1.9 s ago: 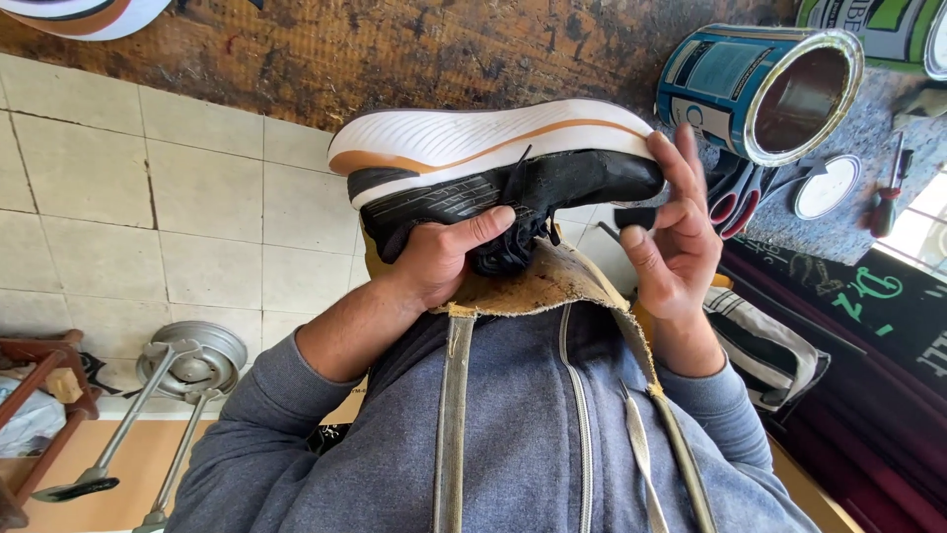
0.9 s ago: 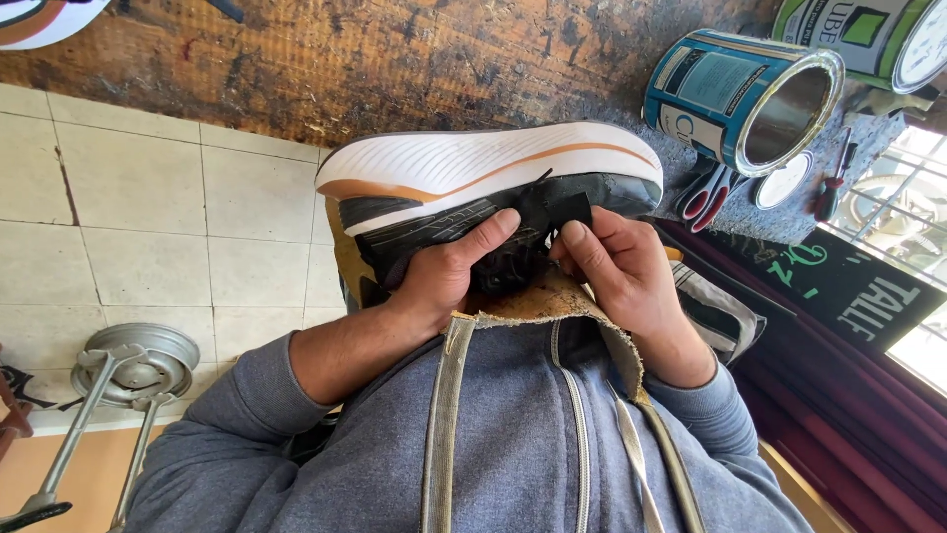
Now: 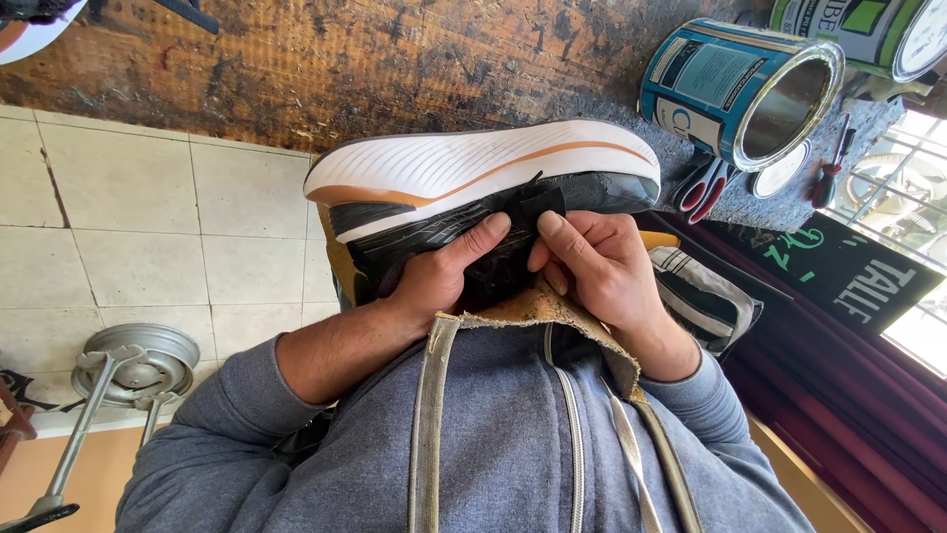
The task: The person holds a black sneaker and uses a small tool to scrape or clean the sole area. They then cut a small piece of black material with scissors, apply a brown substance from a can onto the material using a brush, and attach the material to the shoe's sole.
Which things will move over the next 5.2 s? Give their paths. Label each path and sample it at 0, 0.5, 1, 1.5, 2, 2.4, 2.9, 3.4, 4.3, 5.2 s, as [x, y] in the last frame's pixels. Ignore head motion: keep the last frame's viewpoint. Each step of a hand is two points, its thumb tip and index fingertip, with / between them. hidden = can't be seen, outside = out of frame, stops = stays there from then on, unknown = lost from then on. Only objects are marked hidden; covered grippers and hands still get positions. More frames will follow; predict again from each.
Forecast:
black sneaker with white and orange sole: [481, 197] [476, 168] [514, 104] [503, 108] stops
small black patch: [543, 204] [604, 222] [665, 250] [664, 251] [664, 251] [686, 232] [665, 225] [643, 234] [640, 213] [691, 201]
thin dark-handled paintbrush: [750, 156] [750, 156] [750, 156] [750, 156] [750, 156] [737, 186] [926, 228] [938, 159] [882, 122] [860, 342]
left hand: [503, 214]/[507, 188] [507, 251]/[511, 219] [561, 247]/[531, 152] [698, 314]/[719, 296] [674, 250]/[664, 233] [693, 242]/[686, 212] [667, 236]/[667, 208] [644, 241]/[645, 216] [633, 228]/[642, 194] [688, 227]/[685, 164]
right hand: [542, 216]/[529, 265] [604, 239]/[569, 266] [651, 268]/[618, 272] [659, 319]/[661, 327] [771, 176]/[764, 184] [769, 157]/[766, 162] outside/[930, 227] outside/[936, 157] [898, 108]/[900, 119] [886, 334]/[880, 344]

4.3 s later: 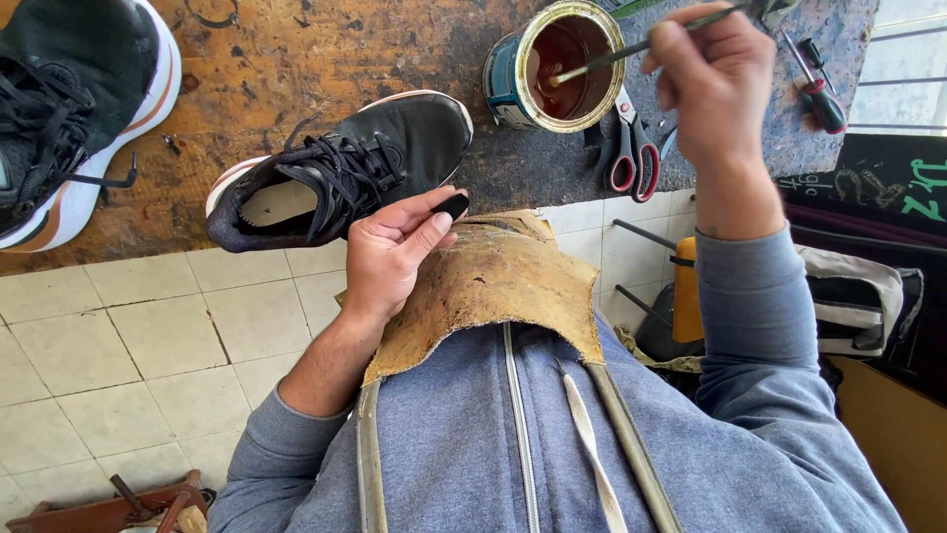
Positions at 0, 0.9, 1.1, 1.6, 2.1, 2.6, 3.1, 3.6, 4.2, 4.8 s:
small black patch: [453, 206] [461, 180] [471, 187] [481, 192] [480, 186] [478, 178] [472, 172] stops
thin dark-handled paintbrush: [648, 44] [663, 250] [599, 231] [582, 217] [580, 213] [567, 218] [560, 224] [570, 213] [597, 195] [694, 213]
left hand: [449, 220]/[450, 191] [461, 201]/[442, 154] [473, 207]/[455, 159] [474, 213]/[462, 164] [470, 204]/[458, 154] [453, 199]/[452, 155] [450, 195]/[445, 148] stops
right hand: [658, 26]/[663, 34] [700, 234]/[694, 245] [615, 237]/[611, 229] [594, 224]/[588, 217] [590, 216]/[585, 209] [573, 218]/[571, 218] [568, 222]/[564, 229] [582, 213]/[578, 213] [609, 201]/[603, 196] [671, 189]/[639, 195]

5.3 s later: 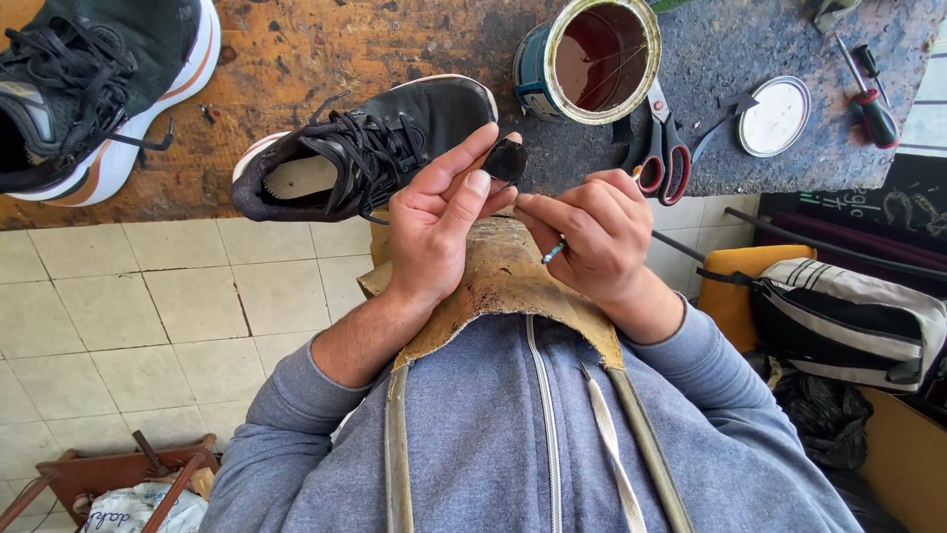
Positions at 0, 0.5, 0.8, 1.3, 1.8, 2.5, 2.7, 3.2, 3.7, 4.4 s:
small black patch: [505, 160] [495, 148] [440, 122] [450, 108] [615, 182] [564, 178] [531, 174] [489, 135] [496, 118] [505, 115]
thin dark-handled paintbrush: [556, 249] [685, 260] [744, 263] [753, 281] [787, 263] [857, 227] [845, 176] [654, 44] [647, 57] [835, 69]
left hand: [480, 176]/[483, 130] [470, 163]/[472, 116] [429, 141]/[418, 91] [448, 133]/[426, 76] [601, 198]/[600, 153] [551, 199]/[542, 160] [515, 194]/[505, 158] [464, 152]/[465, 120] [471, 134]/[474, 102] [481, 136]/[480, 93]
right hand: [528, 203]/[523, 197] [654, 224]/[651, 222] [731, 246]/[718, 230] [718, 262]/[727, 272] [726, 269]/[714, 259] [900, 232]/[855, 224] [909, 177]/[838, 169] [656, 24]/[656, 48] [663, 27]/[657, 50] [882, 93]/[843, 74]

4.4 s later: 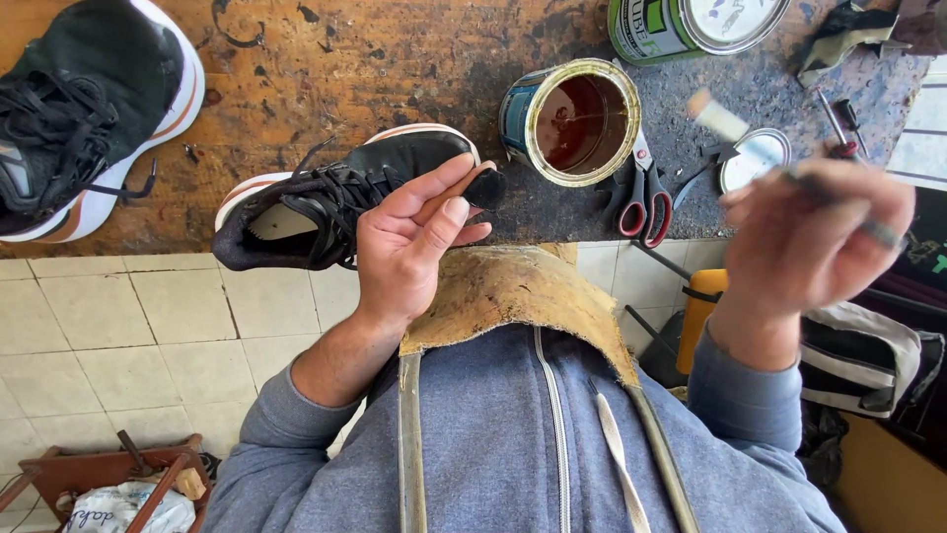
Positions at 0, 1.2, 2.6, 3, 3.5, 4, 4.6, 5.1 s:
thin dark-handled paintbrush: [799, 175] [574, 250] [579, 251] [574, 251] [597, 228] [610, 212] [579, 238] [572, 238]
right hand: [841, 206]/[807, 178] [580, 269]/[571, 250] [582, 263]/[575, 252] [581, 263]/[573, 253] [598, 246]/[595, 232] [615, 232]/[609, 217] [592, 247]/[581, 240] [576, 254]/[567, 238]

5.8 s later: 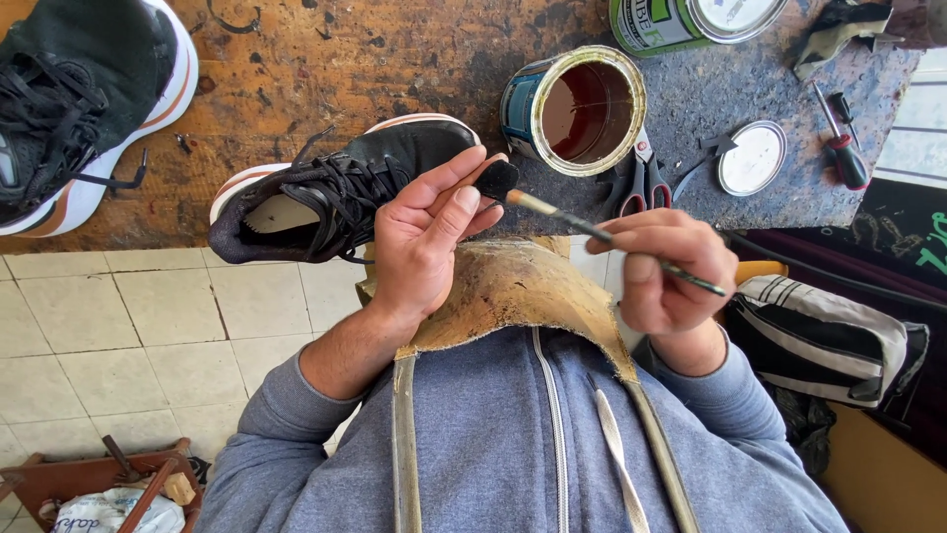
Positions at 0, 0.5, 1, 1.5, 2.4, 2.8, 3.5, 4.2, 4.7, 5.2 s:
black sneaker with white and orange sole: [343, 187] [343, 187] [343, 187] [343, 187] [343, 187] [343, 187] [365, 172] [380, 190] [339, 185] [375, 188]
small black patch: [497, 179] [462, 213] [499, 287] [464, 336] [279, 327] [304, 323] [409, 346] [416, 300] [392, 278] hidden
thin dark-handled paintbrush: [617, 243] [754, 230] [766, 217] [773, 210] stops
left hand: [472, 193]/[473, 150] [440, 225]/[443, 185] [480, 297]/[481, 261] [447, 354]/[442, 318] [242, 336]/[262, 300] [158, 295]/[198, 265] [376, 295]/[289, 235] [323, 274]/[327, 249] [363, 288]/[345, 208] [370, 260]/[393, 232]
right hand: [629, 249]/[613, 242] [794, 208]/[770, 222] [789, 165]/[799, 192] [649, 251]/[639, 253] [314, 324]/[309, 316] [324, 326]/[320, 327] [422, 345]/[418, 338] [430, 303]/[434, 298] [406, 286]/[406, 285] [414, 255]/[425, 259]

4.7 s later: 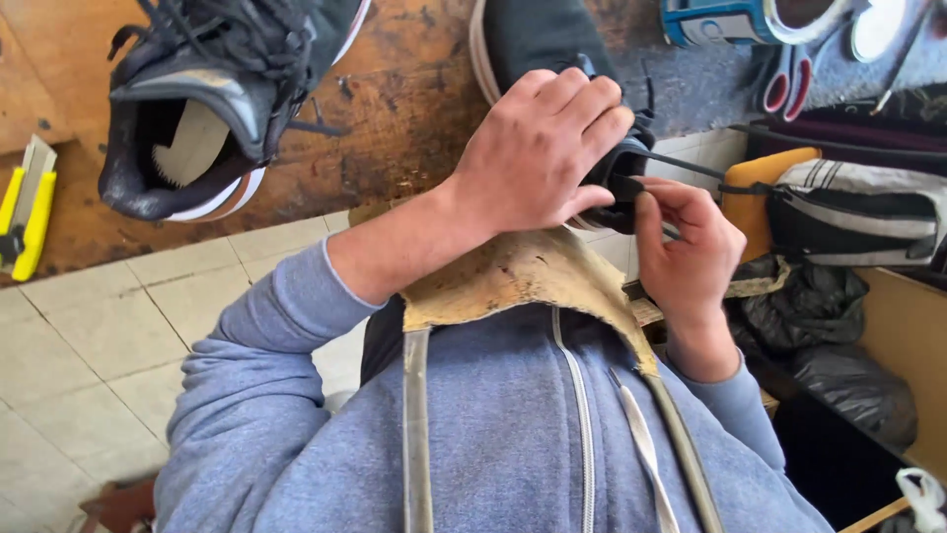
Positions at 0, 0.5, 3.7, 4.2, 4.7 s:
black sneaker with white and orange sole: [570, 96] [564, 103] [618, 101] [634, 82] [635, 80]
left hand: [614, 200]/[615, 111] [585, 178]/[612, 143] unknown
right hand: [649, 193]/[646, 192] [618, 168]/[628, 170] [667, 170]/[657, 150] stops

